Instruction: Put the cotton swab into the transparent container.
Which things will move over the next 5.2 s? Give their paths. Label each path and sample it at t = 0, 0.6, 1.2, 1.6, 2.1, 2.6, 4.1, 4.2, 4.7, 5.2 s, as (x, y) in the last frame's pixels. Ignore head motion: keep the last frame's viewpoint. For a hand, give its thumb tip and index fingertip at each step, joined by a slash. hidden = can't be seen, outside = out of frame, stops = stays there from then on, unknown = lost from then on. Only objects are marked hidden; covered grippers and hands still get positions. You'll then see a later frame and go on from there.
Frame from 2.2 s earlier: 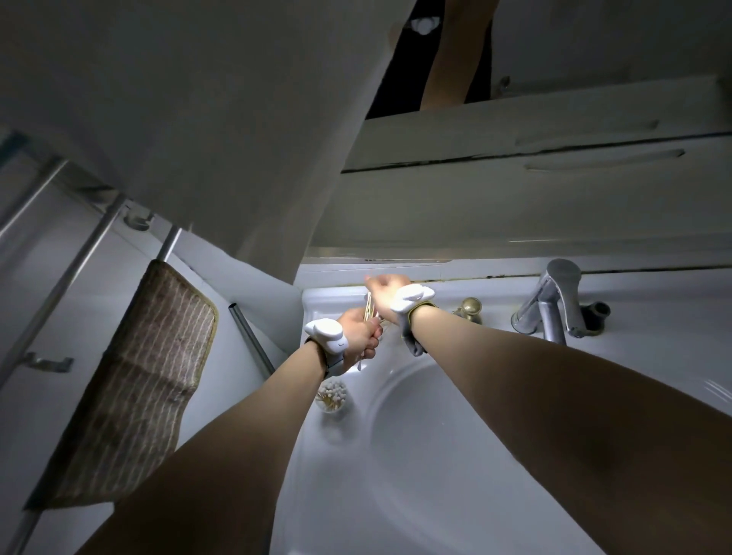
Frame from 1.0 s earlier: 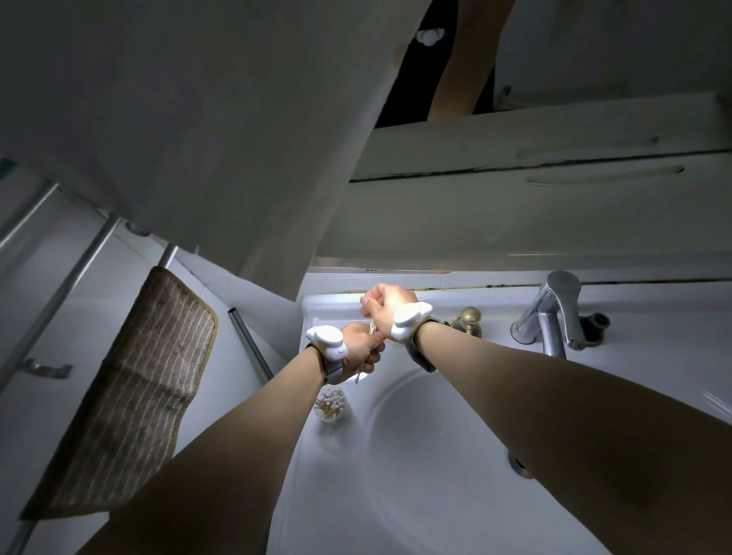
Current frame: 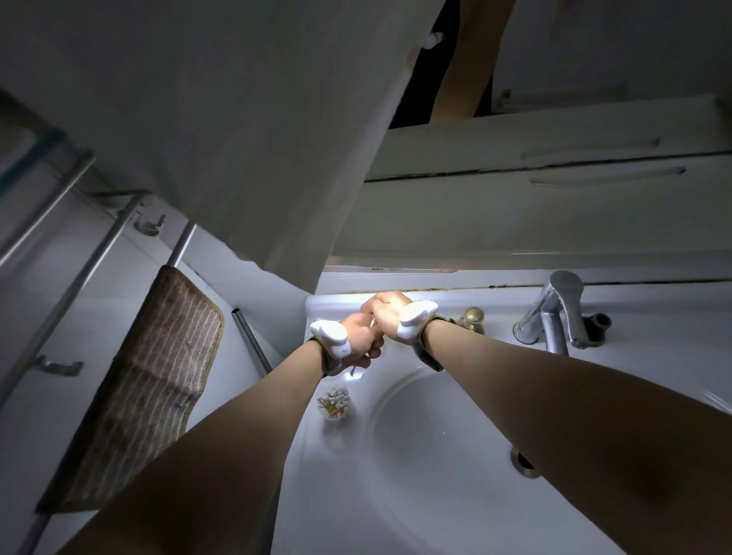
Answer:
bunch of cotton swabs: (372, 324) (340, 304) (350, 310) (351, 313) (343, 315) (351, 325) (314, 383) (313, 385) (310, 393) (315, 396)
left hand: (376, 335)/(380, 335) (349, 301)/(355, 308) (349, 295)/(354, 304) (357, 304)/(359, 311) (339, 292)/(350, 309) (349, 299)/(365, 318) (315, 360)/(319, 379) (316, 366)/(319, 385) (313, 377)/(313, 392) (333, 388)/(327, 395)
right hand: (374, 305)/(363, 318) (368, 316)/(379, 337) (351, 333)/(365, 358) (364, 341)/(367, 358) (357, 338)/(363, 357) (364, 350)/(366, 358) (336, 435)/(344, 387) (333, 429)/(338, 390) (336, 418)/(342, 401) (340, 415)/(344, 405)

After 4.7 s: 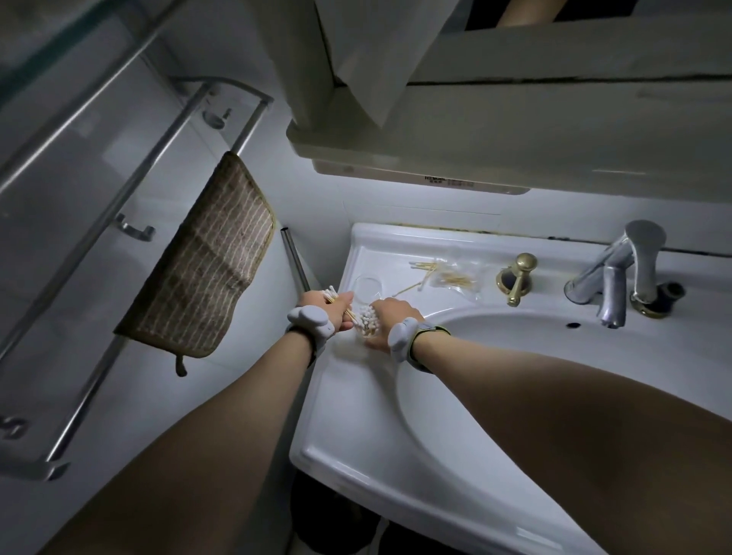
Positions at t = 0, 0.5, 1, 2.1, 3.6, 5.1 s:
bunch of cotton swabs: (345, 309) (349, 312) (352, 317) (368, 322) stops
left hand: (350, 295)/(349, 309) (368, 308)/(361, 313) (369, 318)/(363, 316) (364, 319)/(363, 324) (360, 336)/(359, 326) (372, 316)/(351, 317)

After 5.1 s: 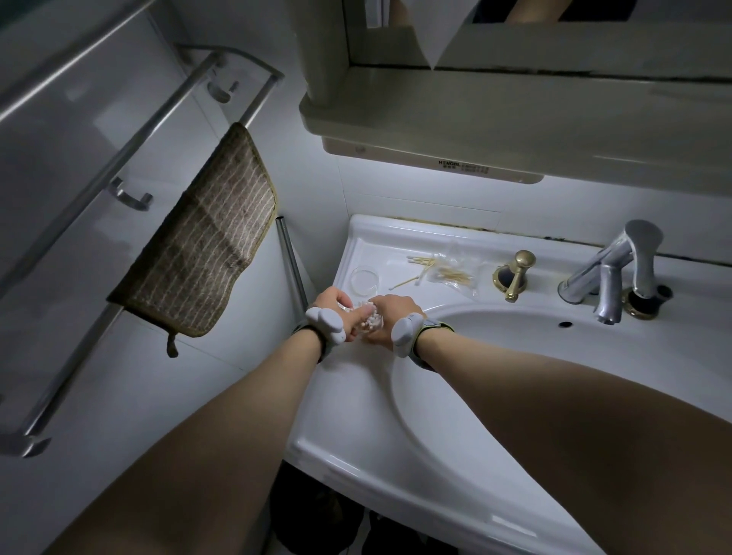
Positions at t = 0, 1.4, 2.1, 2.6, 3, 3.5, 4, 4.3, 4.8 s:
bunch of cotton swabs: (432, 266) (432, 266) (432, 266) (432, 266) (431, 262) (435, 255) (426, 250) (419, 263) (418, 257)
clear plastic swab bag: (451, 274) (451, 274) (451, 274) (455, 258) stops
left hand: (371, 307)/(349, 307) (360, 300)/(349, 311) (404, 265)/(400, 256) (429, 276)/(424, 250) (418, 269)/(420, 256) (411, 267)/(421, 268) (404, 257)/(407, 258) (401, 276)/(403, 269) (394, 277)/(398, 273)
right hand: (367, 332)/(372, 323) (366, 312)/(366, 308) (439, 269)/(439, 257) (470, 274)/(469, 269) unknown

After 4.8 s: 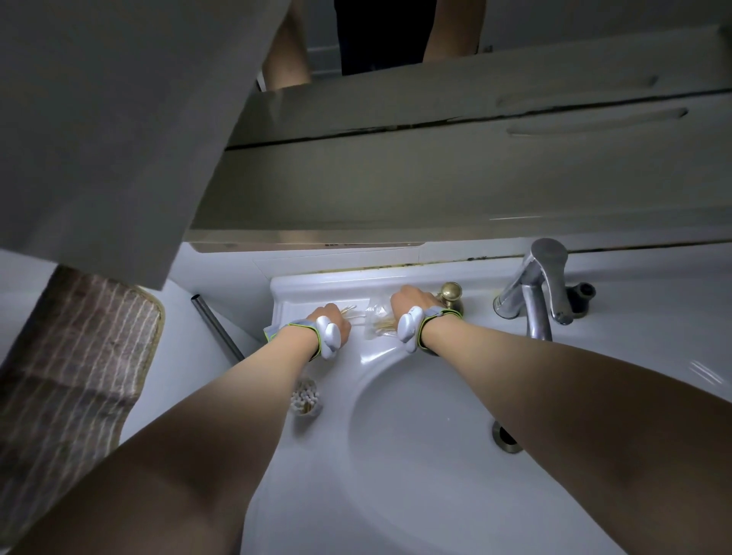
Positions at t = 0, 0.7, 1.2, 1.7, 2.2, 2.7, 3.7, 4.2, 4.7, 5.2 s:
bunch of cotton swabs: (348, 311) (370, 306) (361, 304) (342, 308) (330, 300) (328, 298) (333, 317) (329, 316) (342, 324) (344, 333)
clear plastic swab bag: (382, 317) (384, 314) (385, 311) (379, 312) (361, 308) hidden hidden hidden hidden hidden
left hand: (329, 338)/(332, 333) (373, 319)/(367, 321) (358, 313)/(348, 319) (335, 315)/(317, 322) (326, 306)/(310, 319) (336, 295)/(332, 313) (340, 315)/(347, 328) (350, 318)/(353, 336) (352, 335)/(345, 347) (351, 372)/(353, 352)
right hand: (419, 328)/(412, 324) (414, 326)/(413, 318) (416, 319)/(411, 314) (416, 328)/(407, 318) (373, 289)/(374, 290) (342, 271)/(347, 293) (342, 301)/(348, 317) (348, 301)/(340, 324) (343, 300)/(347, 326) (344, 309)/(355, 335)

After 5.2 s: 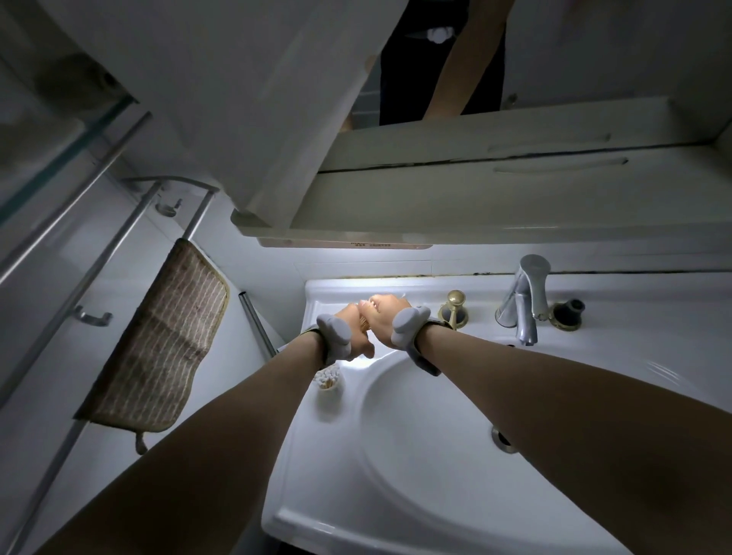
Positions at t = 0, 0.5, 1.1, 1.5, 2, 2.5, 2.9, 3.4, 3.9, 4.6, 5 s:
bunch of cotton swabs: (365, 319) (358, 314) (357, 318) (338, 329) (333, 359) (327, 368) (323, 367) stops
left hand: (368, 352)/(370, 335) (348, 284)/(363, 305) (342, 300)/(358, 325) unknown
right hand: (366, 300)/(373, 323) (376, 300)/(376, 309) (370, 295)/(371, 314) (340, 312)/(341, 329) (336, 339)/(341, 353) (327, 354)/(335, 363) (331, 359)/(329, 357) (330, 363)/(326, 358) (341, 374)/(332, 376) (322, 374)/(325, 380) (321, 374)/(329, 381)

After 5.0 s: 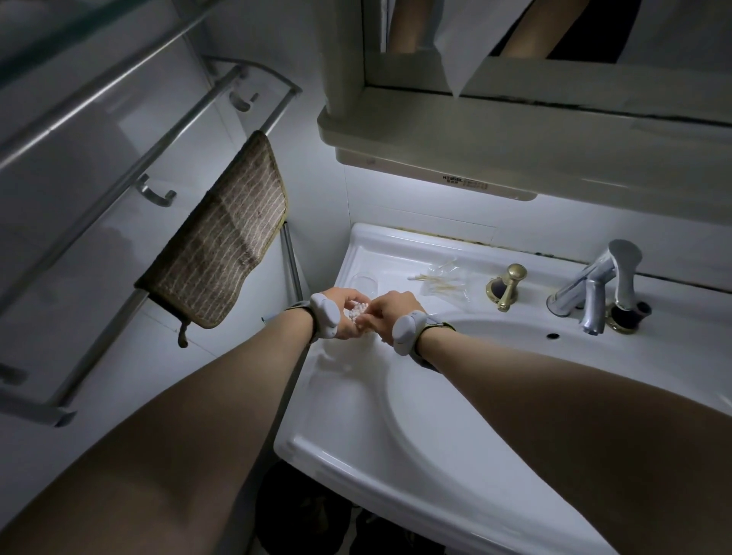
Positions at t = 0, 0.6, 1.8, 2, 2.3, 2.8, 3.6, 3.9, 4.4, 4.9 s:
bunch of cotton swabs: (358, 310) (359, 310) (374, 309) (375, 310) (371, 309) (369, 308) hidden hidden hidden hidden
left hand: (363, 324)/(369, 305) (361, 326)/(363, 300) (364, 312)/(366, 306) (366, 310)/(367, 306) (366, 319)/(369, 304) (370, 323)/(371, 305) (369, 301)/(369, 307) (369, 303)/(366, 307) (381, 269)/(386, 272) (419, 274)/(428, 260)
right hand: (361, 316)/(366, 325) (361, 309)/(368, 327) (365, 318)/(371, 317) (362, 318)/(374, 317) (369, 312)/(373, 322) (374, 307)/(374, 321) (372, 307)/(373, 325) (378, 305)/(376, 324) (439, 281)/(429, 278) (466, 281)/(466, 271)

